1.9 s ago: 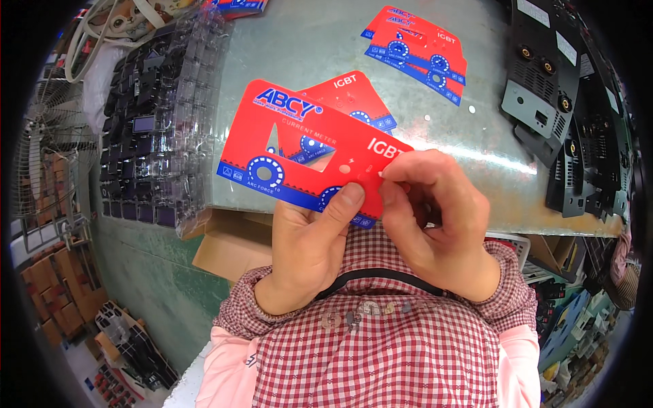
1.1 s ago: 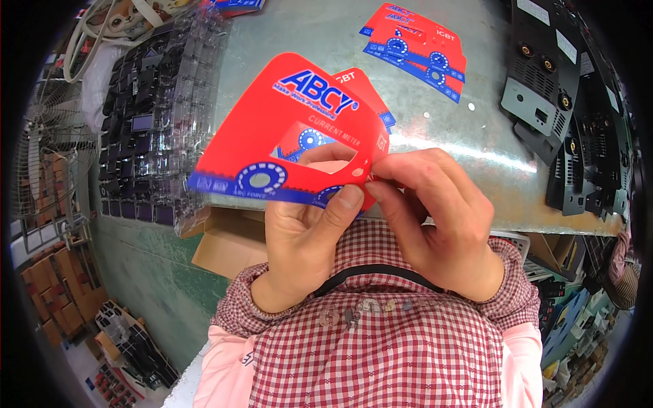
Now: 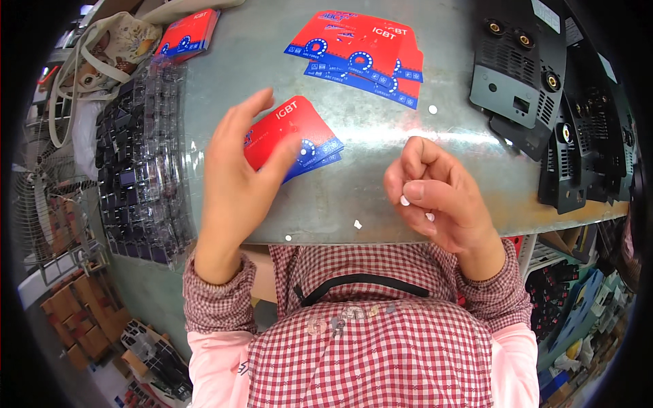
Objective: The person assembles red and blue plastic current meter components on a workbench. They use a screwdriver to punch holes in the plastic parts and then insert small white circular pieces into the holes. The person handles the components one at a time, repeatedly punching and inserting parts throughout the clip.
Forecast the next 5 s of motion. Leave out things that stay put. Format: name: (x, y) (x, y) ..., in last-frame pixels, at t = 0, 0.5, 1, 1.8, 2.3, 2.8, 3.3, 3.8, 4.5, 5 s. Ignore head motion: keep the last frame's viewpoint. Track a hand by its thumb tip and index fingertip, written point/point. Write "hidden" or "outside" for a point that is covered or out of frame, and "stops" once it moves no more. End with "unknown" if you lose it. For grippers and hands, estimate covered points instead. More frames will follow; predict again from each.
stack of red and blue panel labels: (291, 140) (288, 144) (293, 163) (289, 186) (290, 191) (228, 281) (226, 298) (221, 288) (213, 277) (210, 274)
left hand: (303, 143)/(265, 96) (290, 180)/(263, 113) (297, 192)/(293, 141) (270, 198)/(265, 184) (269, 195)/(263, 189) (201, 305)/(202, 230) (205, 296)/(210, 263) (198, 291)/(205, 262) (229, 276)/(214, 266) (258, 244)/(249, 235)
right hand: (412, 178)/(409, 180) (390, 172)/(371, 175) (380, 149)/(361, 151) (420, 160)/(406, 127) (325, 197)/(315, 176) (254, 280)/(255, 268) (227, 297)/(231, 287) (225, 282)/(231, 275) (213, 270)/(217, 269) (216, 268)/(219, 266)

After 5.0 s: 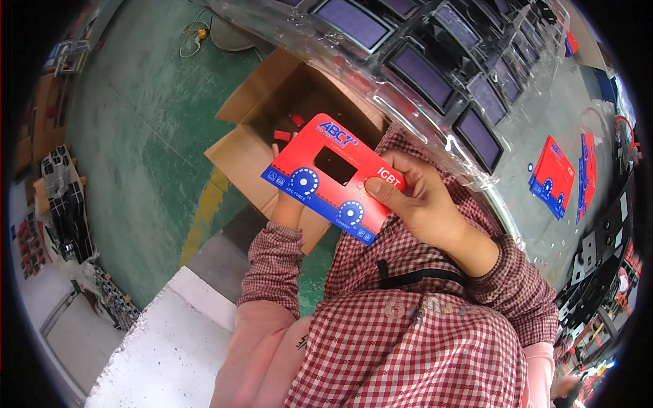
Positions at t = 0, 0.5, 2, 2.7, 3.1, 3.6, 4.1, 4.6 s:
stack of red and blue panel labels: (335, 177) (343, 183) (372, 209) (375, 212) (380, 205) (358, 215) (331, 189) (335, 202)
left hand: (321, 160)/(315, 143) (279, 168)/(324, 130) (340, 205)/(351, 186) (312, 177)/(312, 172) (305, 169)/(301, 160) (325, 191)/(355, 158) (266, 184)/(302, 131) (268, 225)/(301, 145)
right hand: (369, 182)/(365, 180) (374, 192)/(371, 187) (360, 202)/(355, 189) (366, 206)/(358, 189) (367, 192)/(368, 184) (346, 208)/(340, 192) (353, 239)/(342, 216) (355, 235)/(347, 211)

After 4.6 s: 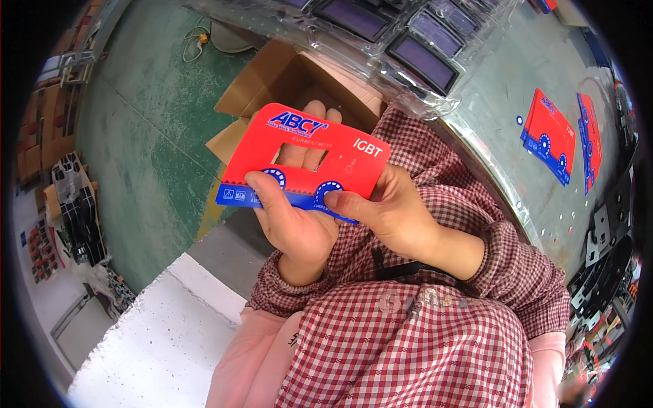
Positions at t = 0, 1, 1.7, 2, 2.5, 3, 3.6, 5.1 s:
stack of red and blue panel labels: (304, 161) (276, 157) (315, 191) (482, 183) (555, 160) (580, 160) stops
red and blue panel label: hidden hidden hidden hidden (531, 144) (527, 155) (525, 164) (521, 179)
left hand: (237, 182)/(273, 114) (207, 162)/(240, 105) (217, 215)/(270, 134) (474, 222)/(486, 190) (536, 177)/(523, 174) (559, 198)/(556, 181) (560, 204)/(556, 194) (562, 229)/(565, 199)
right hand: (332, 200)/(323, 176) (336, 192)/(327, 182) (374, 207)/(381, 182) (517, 211)/(520, 190) (579, 190)/(576, 188) (578, 203)/(574, 196) (570, 208)/(583, 203) (570, 214)/(584, 219)

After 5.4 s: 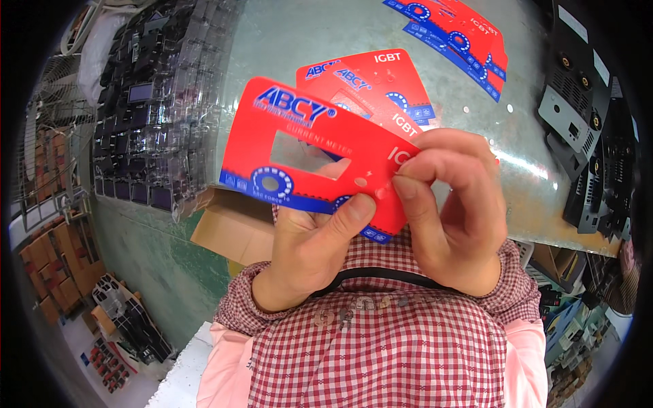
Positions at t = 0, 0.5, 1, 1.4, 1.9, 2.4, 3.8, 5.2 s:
red and blue panel label: (321, 158) (312, 170) (386, 61) (454, 22) stops
red and blue panel label: hidden hidden hidden (364, 126) (353, 124) (343, 122) (344, 112) (340, 129)
left hand: (364, 200)/(375, 158) (354, 208)/(365, 172) (432, 81)/(426, 67) (371, 126)/(337, 43) (348, 137)/(317, 62) (319, 105)/(294, 61) (362, 148)/(378, 109) (374, 170)/(388, 135)
right hand: (400, 184)/(411, 171) (397, 196)/(408, 176) (515, 134)/(509, 132) (502, 114)/(497, 106) (471, 111)/(448, 116) (454, 121)/(437, 117) (449, 123)/(433, 112) (412, 175)/(440, 164)

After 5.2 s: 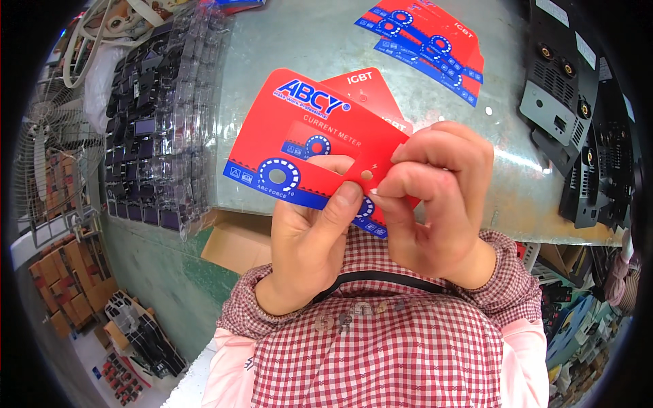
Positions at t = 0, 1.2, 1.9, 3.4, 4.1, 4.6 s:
red and blue panel label: (321, 151) (428, 29) (428, 29) hidden hidden hidden
red and blue panel label: hidden (321, 159) (381, 73) (441, 31) stops
red and blue panel label: hidden hidden hidden (348, 129) (364, 167) (347, 159)
left hand: (341, 190)/(355, 156) (354, 193)/(367, 152) (398, 92)/(405, 84) (319, 146)/(328, 62) (303, 133)/(289, 88) (371, 194)/(382, 172)
right hand: (377, 191)/(395, 180) (393, 206)/(393, 183) (501, 135)/(490, 131) (454, 160)/(459, 159) (426, 163)/(419, 136) (403, 176)/(407, 151)

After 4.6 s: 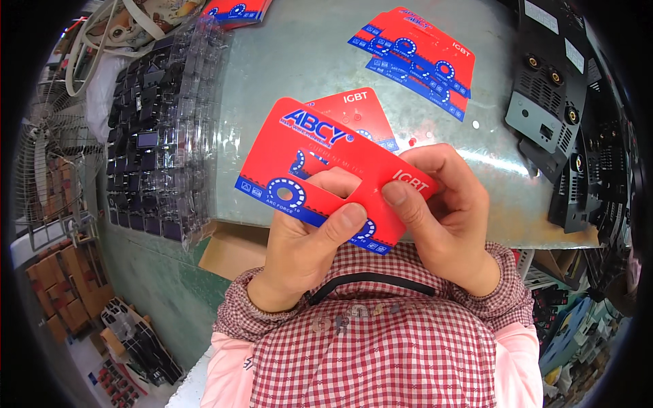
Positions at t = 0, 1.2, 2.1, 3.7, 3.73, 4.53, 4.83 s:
stack of red and blue panel labels: (332, 148) (332, 148) (332, 148) (332, 148) (332, 148) (324, 162) (328, 168)
red and blue panel label: (337, 175) (322, 192) (325, 200) (415, 47) stops
left hand: (358, 208)/(369, 187) (353, 216)/(360, 189) (365, 226)/(377, 171) (392, 67)/(372, 54) (377, 74)/(350, 55) (285, 153)/(262, 93) (276, 160)/(243, 109)
right hand: (388, 191)/(392, 168) (381, 209)/(396, 198) (394, 193)/(409, 178) (484, 153)/(484, 147) (482, 155)/(483, 149) (429, 174)/(432, 178) (419, 163)/(421, 144)

